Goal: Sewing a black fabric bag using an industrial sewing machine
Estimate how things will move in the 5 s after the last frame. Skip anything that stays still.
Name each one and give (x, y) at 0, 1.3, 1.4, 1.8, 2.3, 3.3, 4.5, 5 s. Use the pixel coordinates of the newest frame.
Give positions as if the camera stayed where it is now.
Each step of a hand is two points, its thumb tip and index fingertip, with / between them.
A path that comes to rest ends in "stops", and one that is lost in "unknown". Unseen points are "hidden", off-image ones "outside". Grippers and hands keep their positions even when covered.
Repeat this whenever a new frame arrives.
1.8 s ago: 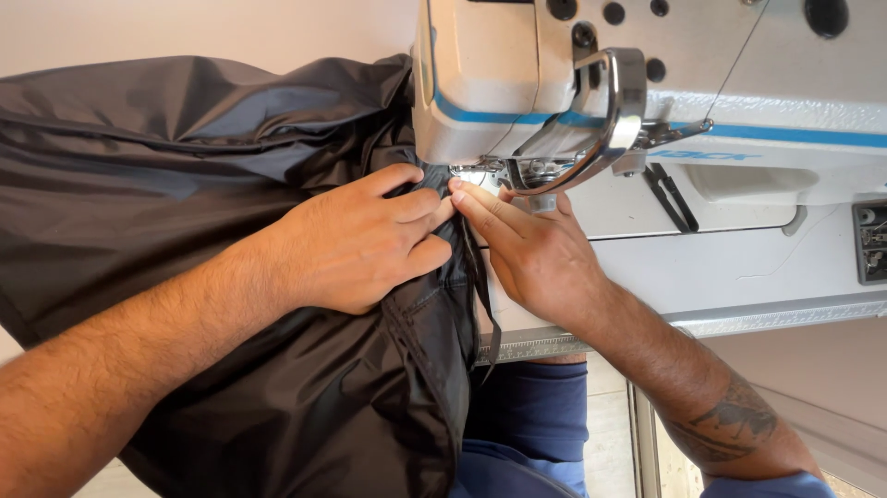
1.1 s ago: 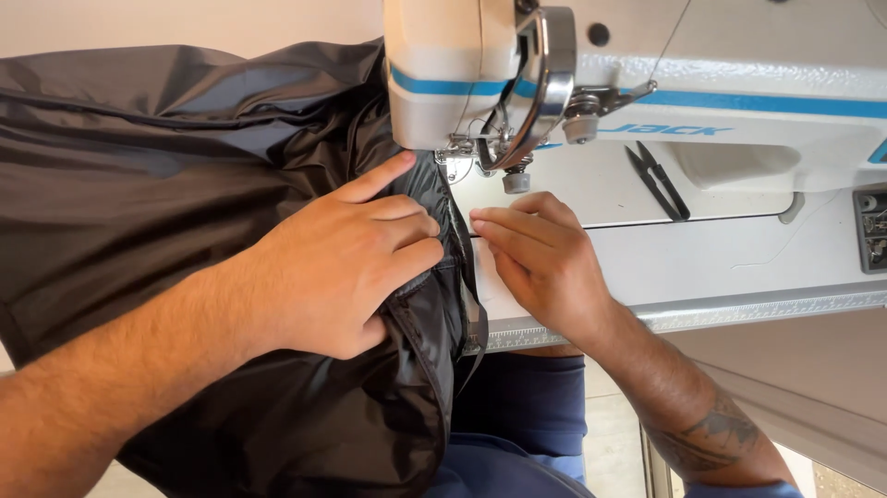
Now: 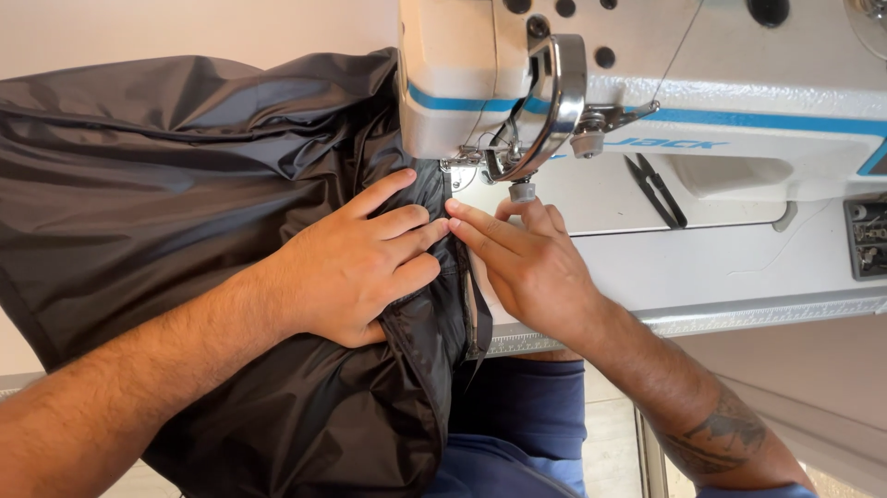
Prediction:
black fabric bag: (236, 235) (235, 250) (234, 252) (239, 247) (239, 240) (247, 227) (237, 212) (234, 192)
black binding tape: (478, 297) (482, 296) (480, 299) (476, 298) (475, 292) (466, 298) (458, 297) (450, 287)
left hand: (398, 321)/(417, 266) (383, 334)/(403, 316) (376, 339)/(405, 301) (387, 331)/(411, 281) (398, 335)/(430, 275) (392, 332)/(414, 271) (391, 311)/(423, 242) (386, 278)/(404, 221)
right hand: (490, 237)/(452, 221) (497, 295)/(487, 290) (498, 305)/(488, 297) (503, 322)/(482, 310) (495, 243)/(485, 247) (485, 252)/(462, 243) (473, 250)/(452, 228) (472, 233)/(445, 210)

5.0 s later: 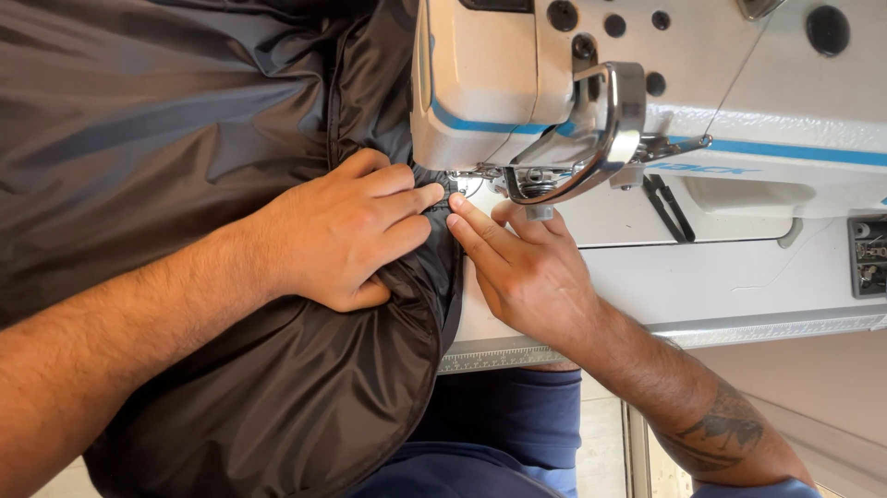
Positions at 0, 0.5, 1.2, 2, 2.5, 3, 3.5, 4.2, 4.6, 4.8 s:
black fabric bag: (229, 194) (230, 202) (202, 220) (192, 201) (200, 208) (183, 222) (182, 202) (197, 204) stops
black binding tape: (456, 297) (457, 308) (457, 309) (439, 358) (423, 391) (435, 400) (445, 348) (458, 338) stops
left hand: (389, 286)/(409, 228) (379, 289)/(417, 266) (357, 280)/(370, 281) (354, 286)/(369, 279) (352, 295)/(368, 288) (339, 292)/(361, 286) (373, 313)/(401, 288) (382, 311)/(420, 281) (381, 308)/(416, 278) (380, 309)/(412, 279)
right hand: (480, 242)/(452, 217) (469, 259)/(454, 243) (486, 316)/(457, 301) (435, 439)/(433, 436) (382, 488)/(386, 491) outside outside (481, 255)/(468, 242) (479, 252)/(454, 238) (482, 253)/(453, 237)

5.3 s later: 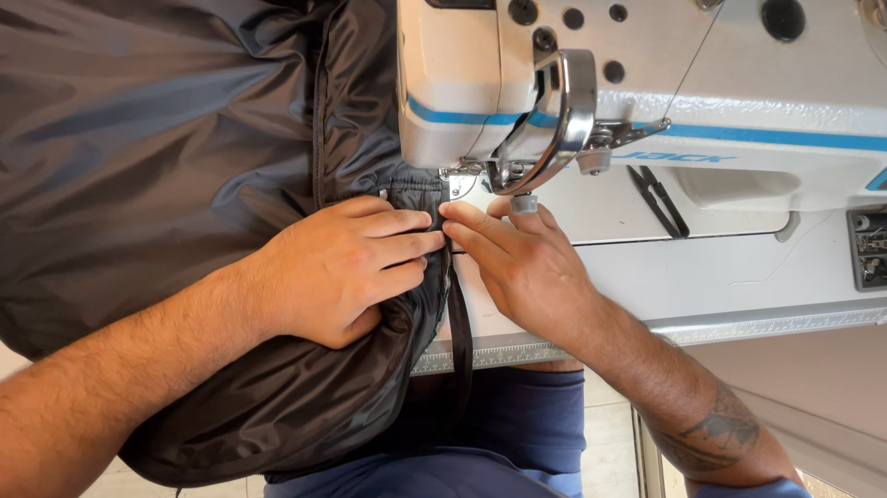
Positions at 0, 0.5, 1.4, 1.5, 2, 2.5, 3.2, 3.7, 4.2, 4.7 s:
black fabric bag: (215, 201) (214, 202) (220, 200) (219, 199) (219, 196) (210, 194) (213, 185) (165, 194) (168, 183) (205, 128)
black binding tape: (460, 329) (464, 320) (456, 307) (455, 315) (457, 335) (454, 336) (443, 325) (435, 364) (407, 373) (457, 338)
left hand: (381, 301)/(414, 271) (387, 287)/(415, 257) (404, 278)/(421, 263) (407, 277)/(422, 266) (421, 281)/(425, 268) (415, 280)/(414, 271) (408, 245)/(411, 236) (377, 282)/(447, 248) (375, 355)/(433, 313) (378, 333)/(392, 283)
right hand: (481, 240)/(448, 226) (484, 228)/(452, 213) (466, 366)/(453, 348) (468, 380)/(451, 363) (487, 262)/(455, 248) (481, 263)/(450, 248) (487, 228)/(450, 215) (467, 261)/(451, 251) (462, 311)/(462, 317) (467, 345)/(462, 325)

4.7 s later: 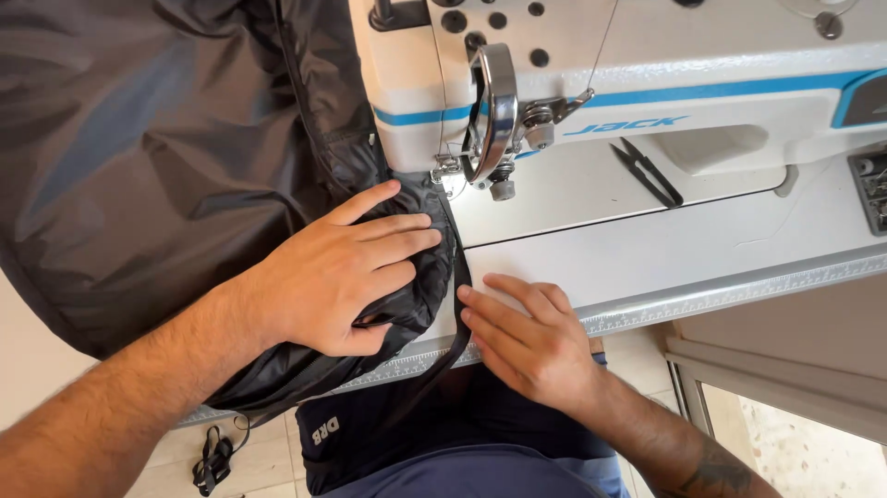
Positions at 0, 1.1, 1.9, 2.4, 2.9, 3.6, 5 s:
black fabric bag: (215, 166) (216, 183) (217, 201) (227, 208) (227, 202) (190, 188) (181, 224)
black binding tape: (462, 325) (460, 313) (447, 317) (423, 320) (432, 323) (427, 308) (435, 326)
left hand: (388, 329)/(396, 282) (388, 327)/(414, 280) (384, 318)/(409, 272) (389, 284)/(409, 238) (384, 281)/(423, 250) (382, 283)/(407, 255) (378, 255)/(427, 221)
right hand: (472, 331)/(465, 312) (480, 259)/(465, 247) (466, 252)/(446, 240) (468, 227)/(443, 214) (456, 305)/(444, 285) (465, 242)/(447, 234) (456, 279)/(445, 277)

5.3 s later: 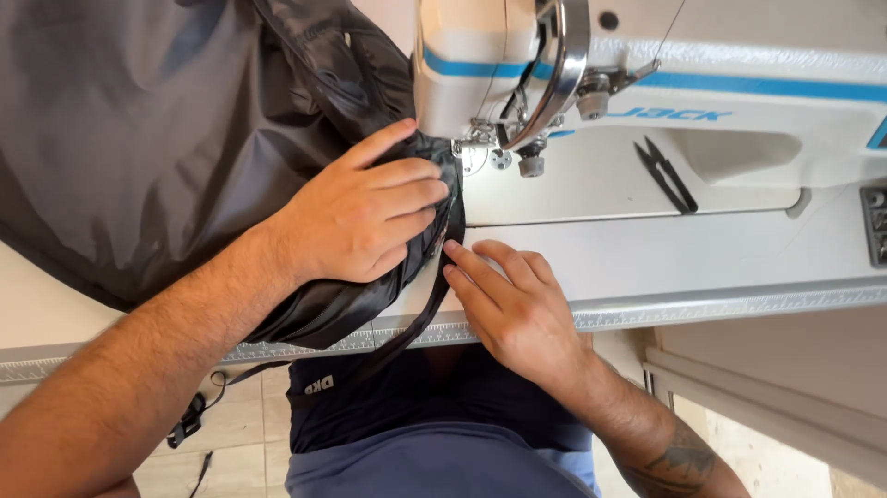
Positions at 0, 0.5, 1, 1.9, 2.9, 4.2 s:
black fabric bag: (208, 145) (224, 148) (226, 153) (222, 136) (170, 182) (181, 231)
black binding tape: (434, 302) (433, 297) (429, 295) (430, 287) (441, 291) (417, 360)
left hand: (420, 234)/(428, 215) (403, 206)/(436, 193) (407, 224)/(426, 204) (413, 226)/(441, 202) (432, 205)/(443, 187) (273, 437)/(269, 444)
right hand: (469, 285)/(451, 269) (440, 310)/(435, 288) (439, 313)/(432, 292) (475, 215)/(453, 204) (492, 220)/(464, 204) (443, 354)/(440, 338)

